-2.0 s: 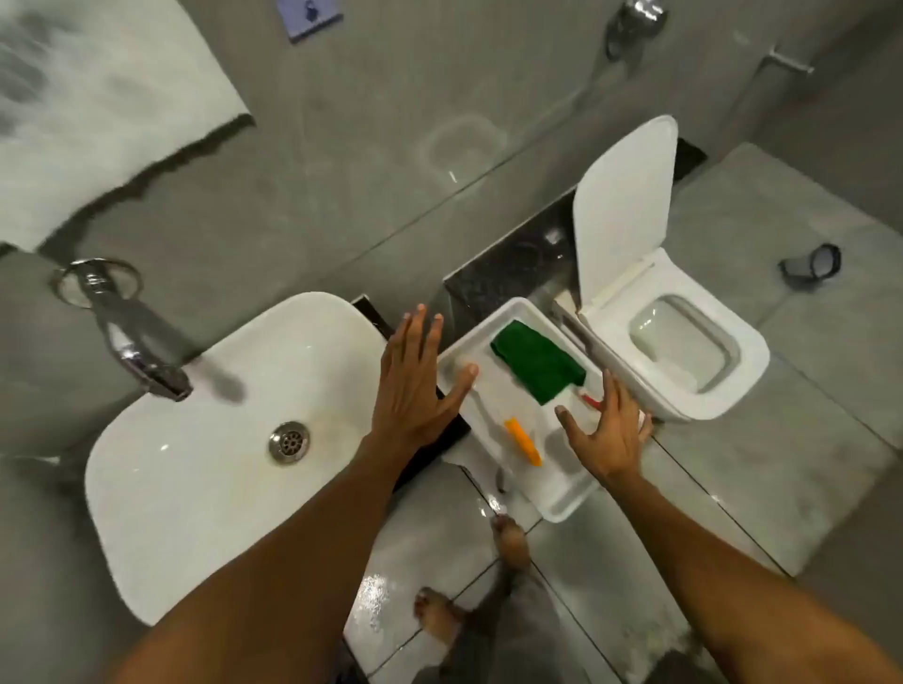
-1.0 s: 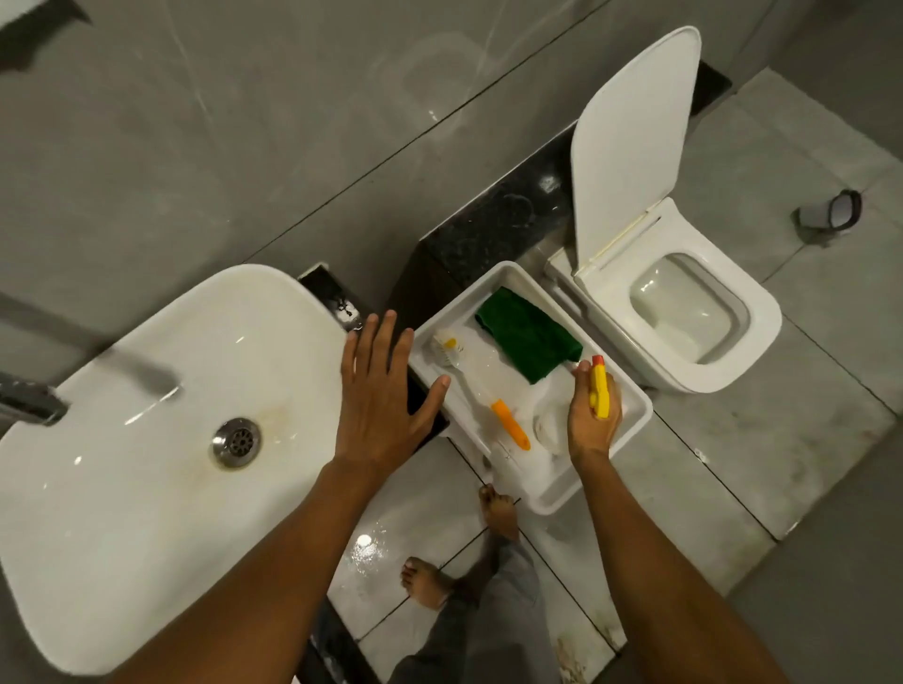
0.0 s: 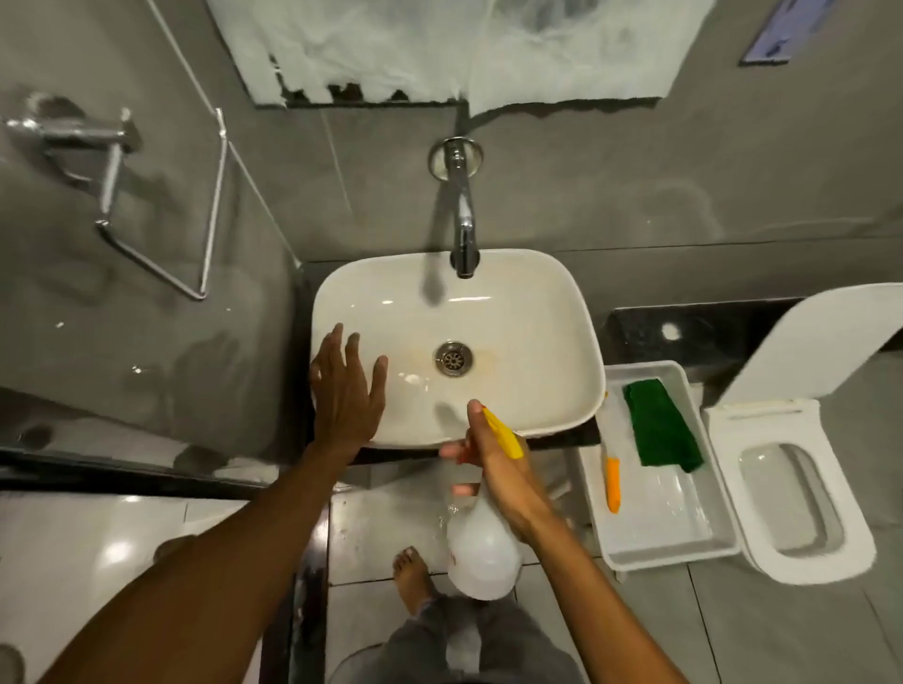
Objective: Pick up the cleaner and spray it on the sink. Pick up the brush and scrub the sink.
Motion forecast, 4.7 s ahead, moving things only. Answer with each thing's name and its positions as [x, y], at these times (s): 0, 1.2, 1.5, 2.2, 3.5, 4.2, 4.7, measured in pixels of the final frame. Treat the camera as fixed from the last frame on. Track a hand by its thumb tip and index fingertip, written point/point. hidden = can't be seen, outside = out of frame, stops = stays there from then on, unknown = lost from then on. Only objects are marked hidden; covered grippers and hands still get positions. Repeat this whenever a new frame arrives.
spray bottle with yellow and red trigger: [485, 515] [533, 520] [531, 534] [627, 512] [691, 508] [680, 500] [680, 500]
scrub brush with orange handle: [608, 448] [608, 448] [608, 448] [608, 448] [608, 448] [610, 436] [659, 430]
left hand: [379, 360]/[354, 339] [372, 356]/[357, 348] [373, 358]/[357, 350] [560, 386]/[534, 353] [630, 400]/[611, 366] [629, 400]/[609, 369] [642, 408]/[619, 359]
right hand: [474, 402]/[451, 414] [549, 410]/[522, 443] [542, 421]/[523, 456] [652, 433]/[617, 455] [698, 481]/[699, 479] [617, 461]/[625, 462] [664, 443]/[645, 456]

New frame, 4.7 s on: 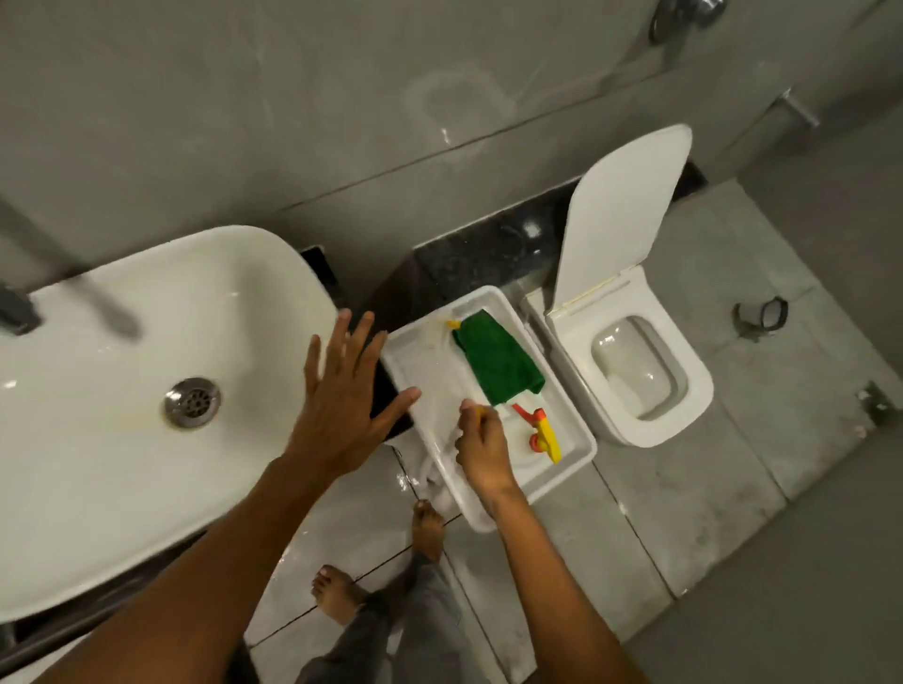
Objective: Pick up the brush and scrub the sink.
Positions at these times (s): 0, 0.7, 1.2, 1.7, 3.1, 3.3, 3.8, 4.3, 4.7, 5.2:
scrub brush with orange handle: [466, 386] [255, 343] [229, 336] [240, 334] [249, 493] [44, 615] [142, 546] [198, 418] [96, 482] [97, 534]
left hand: [413, 387]/[379, 333] outside outside outside outside outside outside outside outside outside
right hand: [470, 402]/[462, 419] [248, 362]/[278, 375] [227, 363]/[269, 372] [222, 369]/[267, 367] [253, 472]/[266, 520] [52, 597]/[48, 645] [148, 531]/[154, 571] [193, 438]/[218, 432] [95, 503]/[115, 506] [104, 548]/[105, 559]

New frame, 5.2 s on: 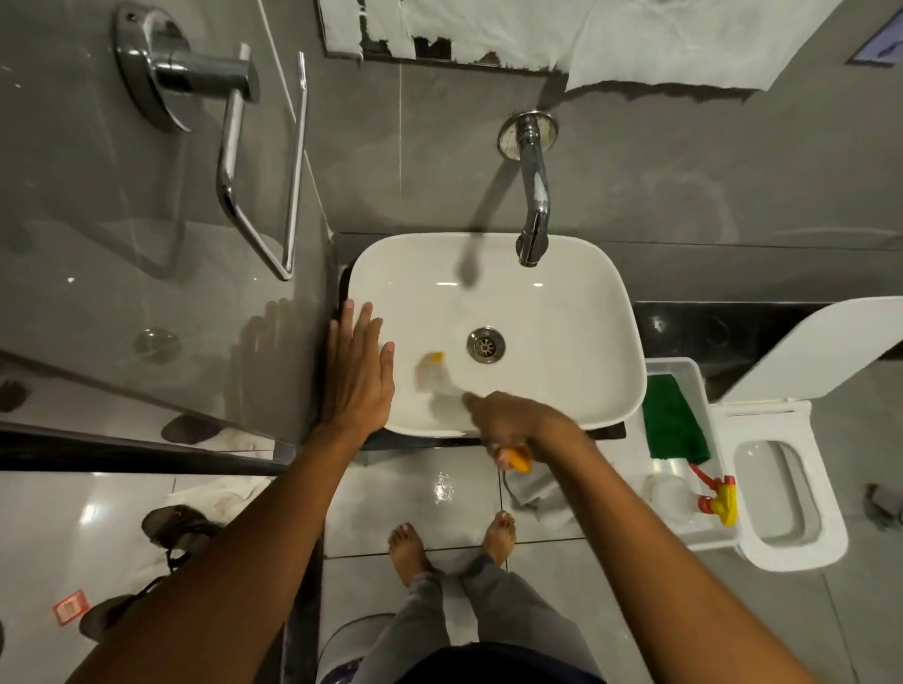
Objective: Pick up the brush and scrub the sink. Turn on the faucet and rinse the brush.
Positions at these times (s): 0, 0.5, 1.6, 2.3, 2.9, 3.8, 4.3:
scrub brush with orange handle: [468, 405] [593, 369] [493, 403] [535, 378] [533, 383] [554, 385] [560, 391]
left hand: [386, 344]/[380, 324] [415, 350]/[386, 334] [464, 317]/[444, 320] [557, 244]/[523, 247] [545, 255]/[515, 256] [543, 255]/[520, 256] [559, 253]/[513, 255]
right hand: [479, 416]/[468, 424] [602, 386]/[594, 386] [485, 403]/[491, 423] [531, 385]/[532, 397] [529, 394]/[533, 407] [567, 398]/[551, 421] [575, 401]/[549, 412]

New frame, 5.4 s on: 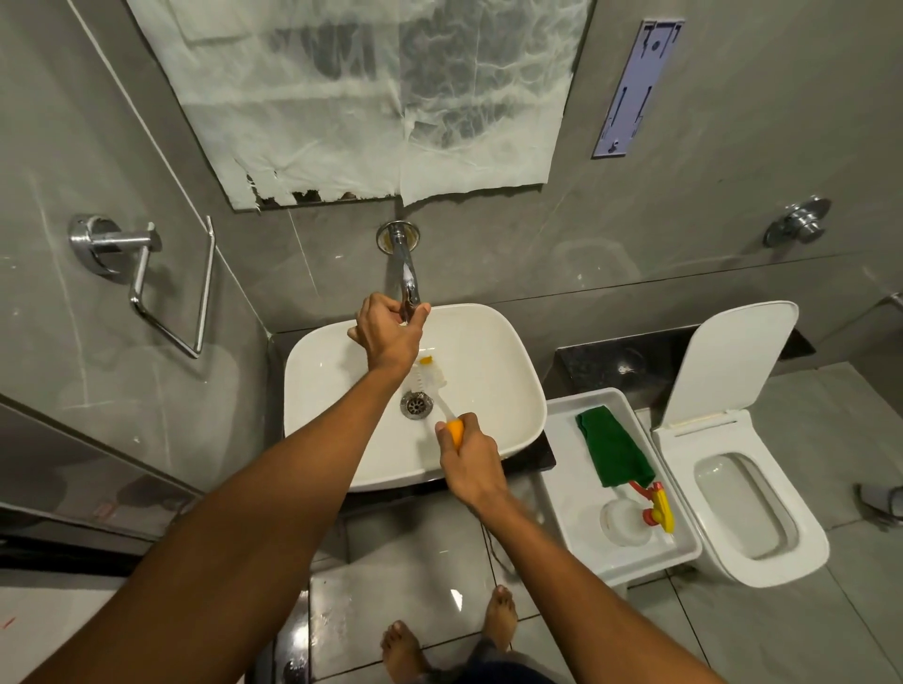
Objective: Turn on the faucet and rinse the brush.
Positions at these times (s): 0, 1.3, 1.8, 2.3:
scrub brush with orange handle: [444, 410] [607, 400] [575, 460] [567, 469]
left hand: [424, 305]/[401, 313] [538, 379]/[516, 373] [571, 407]/[546, 360] [560, 401]/[543, 360]
right hand: [442, 421]/[454, 434] [612, 424]/[609, 427] [586, 477]/[586, 477] [578, 487]/[583, 483]

